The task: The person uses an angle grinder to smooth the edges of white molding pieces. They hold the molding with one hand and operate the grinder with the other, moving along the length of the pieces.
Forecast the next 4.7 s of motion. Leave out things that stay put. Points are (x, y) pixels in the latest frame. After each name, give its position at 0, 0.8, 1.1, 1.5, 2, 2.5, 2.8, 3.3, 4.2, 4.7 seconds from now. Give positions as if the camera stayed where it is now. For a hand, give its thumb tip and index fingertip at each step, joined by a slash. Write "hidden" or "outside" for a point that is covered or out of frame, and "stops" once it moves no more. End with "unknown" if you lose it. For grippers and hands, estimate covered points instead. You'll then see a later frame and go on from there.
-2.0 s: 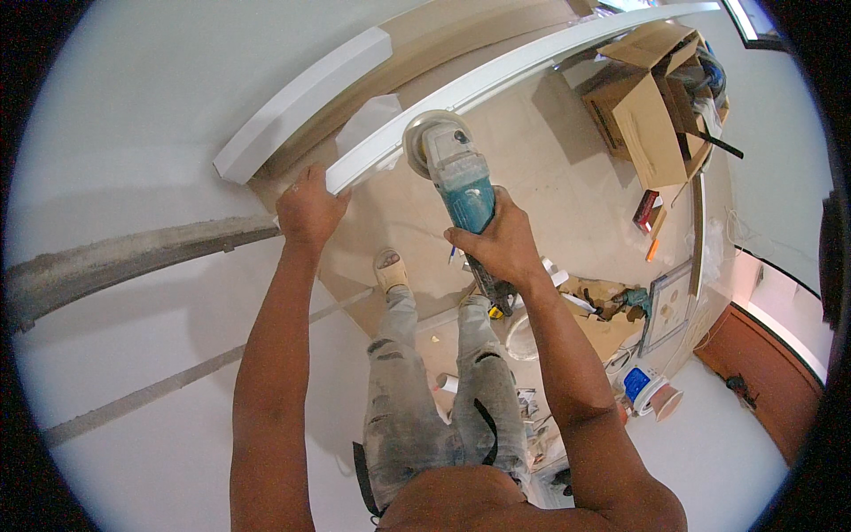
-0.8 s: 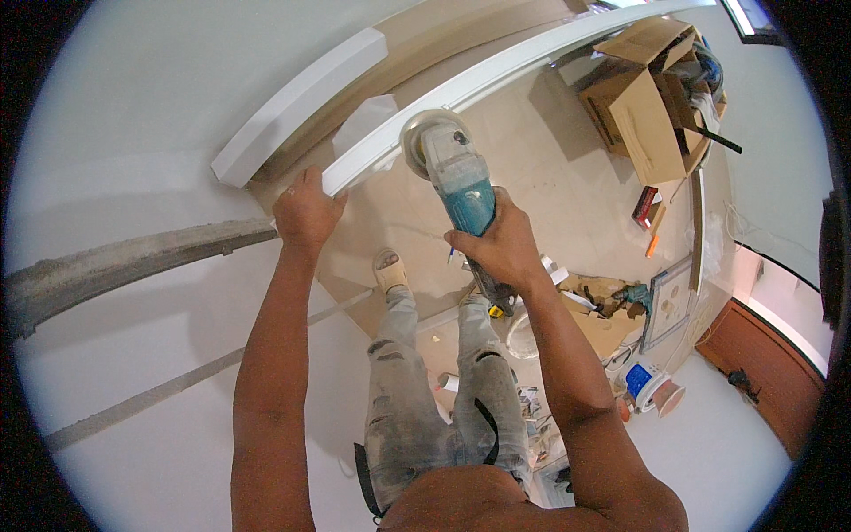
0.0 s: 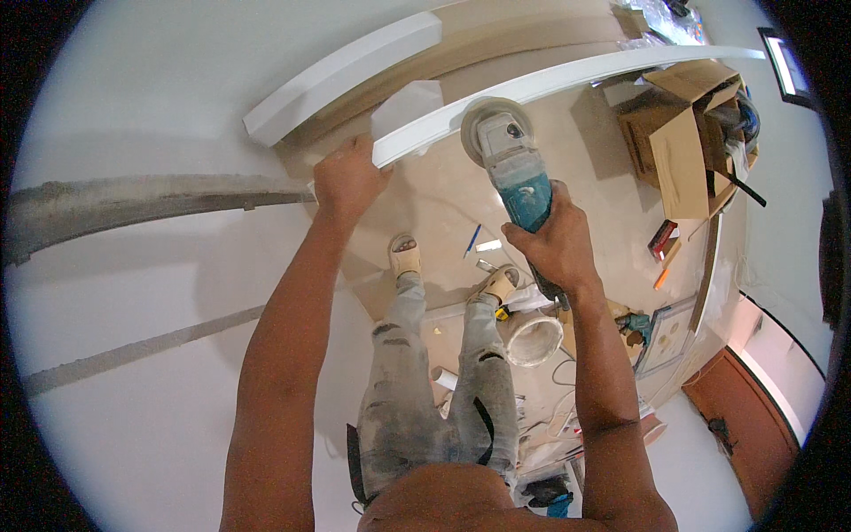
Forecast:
teal angle grinder: (523, 190) (517, 192) (515, 192) (516, 191) (517, 191) (519, 192) (517, 193) (531, 187) (531, 188) (545, 186)

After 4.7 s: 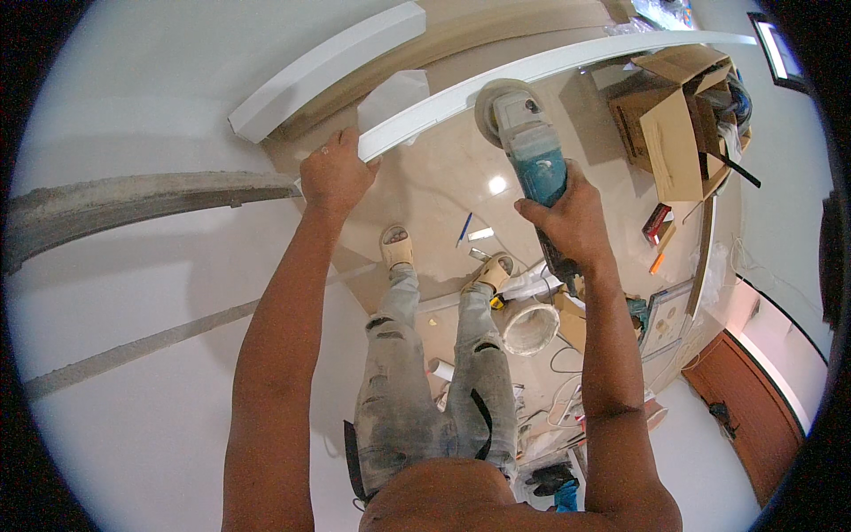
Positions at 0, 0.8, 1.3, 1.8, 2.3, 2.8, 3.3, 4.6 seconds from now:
teal angle grinder: (540, 168) (536, 168) (555, 163) (543, 167) (554, 160) (519, 177) (516, 176) (537, 166)
right hand: (522, 206)/(549, 177) (522, 206)/(547, 177) (535, 200)/(563, 177) (527, 203)/(553, 177) (538, 198)/(564, 174) (511, 218)/(535, 180) (510, 219)/(532, 179) (524, 205)/(549, 173)

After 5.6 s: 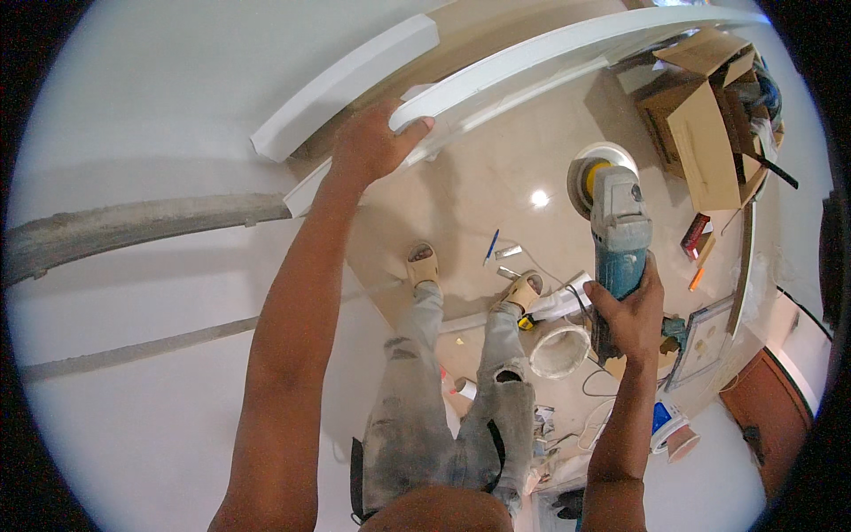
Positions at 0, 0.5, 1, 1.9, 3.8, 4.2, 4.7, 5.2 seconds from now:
teal angle grinder: (620, 253) (606, 266) (603, 274) (585, 271) (483, 243) stops
long white molding frame: (521, 57) (512, 53) (517, 50) (525, 58) (561, 97) stops
left hand: (433, 124)/(397, 106) (445, 106)/(398, 112) (466, 96)/(408, 105) (353, 196)/(341, 149) (342, 243)/(341, 207) stops
right hand: (591, 285)/(621, 253) (580, 297)/(608, 266) (576, 306)/(604, 275) (553, 305)/(585, 270) (455, 277)/(494, 254) stops

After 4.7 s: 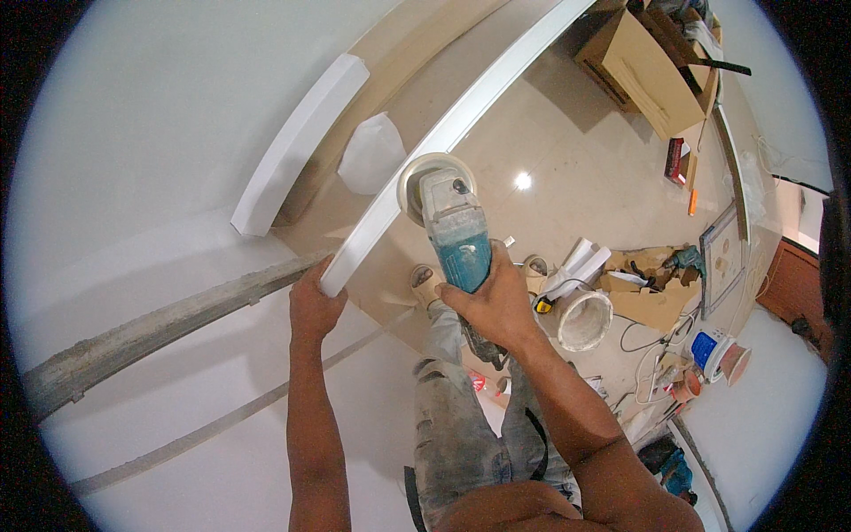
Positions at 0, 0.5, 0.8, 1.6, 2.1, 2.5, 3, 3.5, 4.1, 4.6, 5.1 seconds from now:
teal angle grinder: (461, 249) (460, 248) (460, 247) (462, 256) (561, 251) (583, 254) (584, 259) (585, 262) (684, 267) (768, 267) (810, 259)
long white molding frame: (491, 85) (489, 87) (490, 87) (489, 88) (437, 79) (401, 91) (388, 93) (385, 86) (460, 1) outside outside
left hand: (341, 291)/(329, 259) (340, 291)/(328, 259) (341, 292)/(329, 260) (340, 290)/(328, 258) (354, 216)/(330, 189) (341, 195)/(354, 166) (334, 197)/(330, 182) (321, 192)/(309, 186) (348, 167)/(314, 155) (418, 72)/(389, 57) (500, 0)/outside
right hand: (442, 290)/(474, 254) (443, 289)/(474, 253) (443, 290)/(473, 254) (449, 299)/(472, 262) (533, 292)/(558, 258) (558, 290)/(581, 258) (560, 290)/(584, 262) (563, 295)/(580, 265) (670, 293)/(676, 269) (762, 272)/(759, 266) (807, 254)/(803, 257)

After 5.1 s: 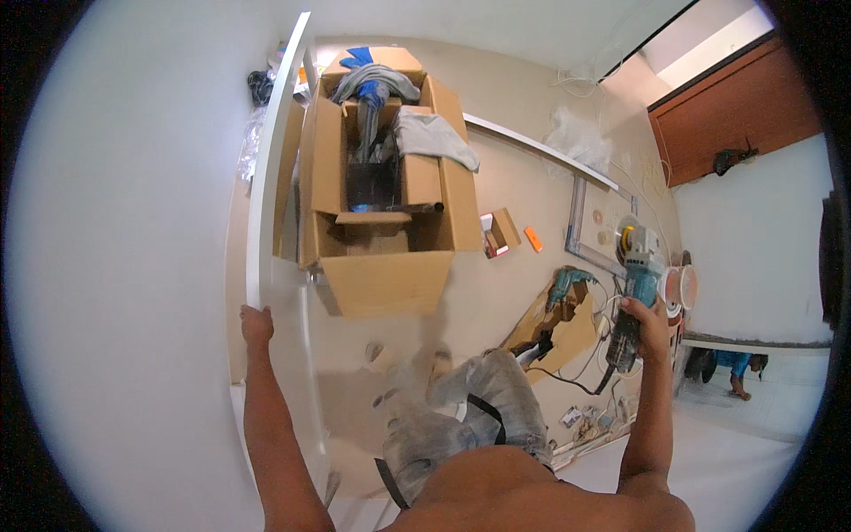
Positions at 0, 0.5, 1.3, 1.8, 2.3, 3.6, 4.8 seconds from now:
teal angle grinder: (640, 286) (640, 137) outside (381, 3) (332, 26) (323, 38) (323, 40)
long white molding frame: (259, 239) (247, 245) (268, 203) (246, 170) (252, 159) stops
left hand: (267, 309)/(243, 308) (258, 291)/(236, 295) (277, 207)/(254, 217) (259, 192)/(232, 202) (264, 184)/(234, 191) (268, 180)/(242, 186) (270, 180)/(244, 187)
right hand: (626, 299)/(632, 286) (638, 149)/(639, 145) outside outside/(377, 16) (337, 15)/(331, 41) (324, 24)/(322, 51) (324, 27)/(323, 54)

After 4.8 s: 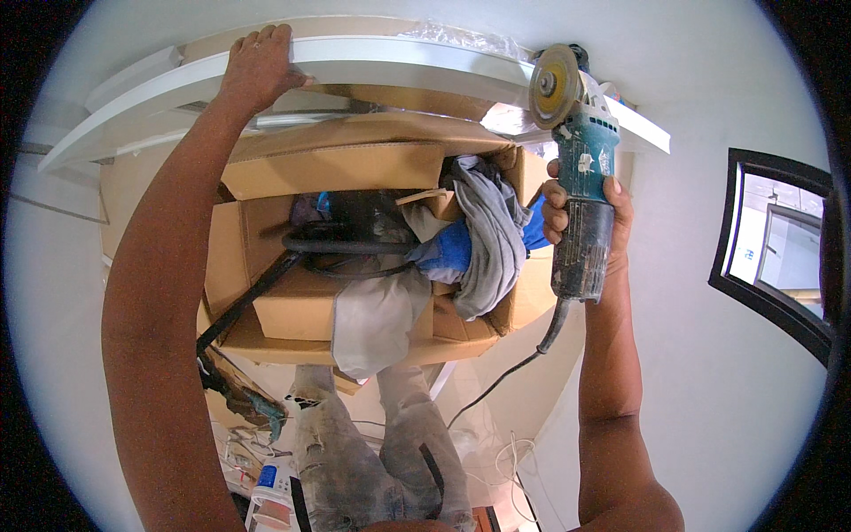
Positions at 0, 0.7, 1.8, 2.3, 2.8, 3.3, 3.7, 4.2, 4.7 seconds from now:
teal angle grinder: (585, 168) (584, 167) (640, 212) (629, 202) (629, 200) (627, 198) (643, 226) (599, 255) (581, 241)
long white molding frame: (343, 49) (343, 50) (344, 58) (363, 57) (363, 57) (363, 59) (362, 56) (351, 94) (346, 88)
left hand: (301, 78)/(282, 40) (302, 79)/(282, 39) (294, 83)/(280, 41) (284, 85)/(265, 48) (281, 85)/(262, 47) (281, 85)/(263, 52) (284, 86)/(265, 54) (285, 113)/(268, 82) (293, 107)/(277, 75)
right hand: (617, 176)/(551, 164) (616, 178)/(551, 164) (668, 229)/(613, 203) (654, 219)/(602, 196) (656, 216)/(602, 195) (653, 217)/(601, 196) (664, 248)/(612, 219) (571, 268)/(591, 252) (550, 258)/(581, 240)

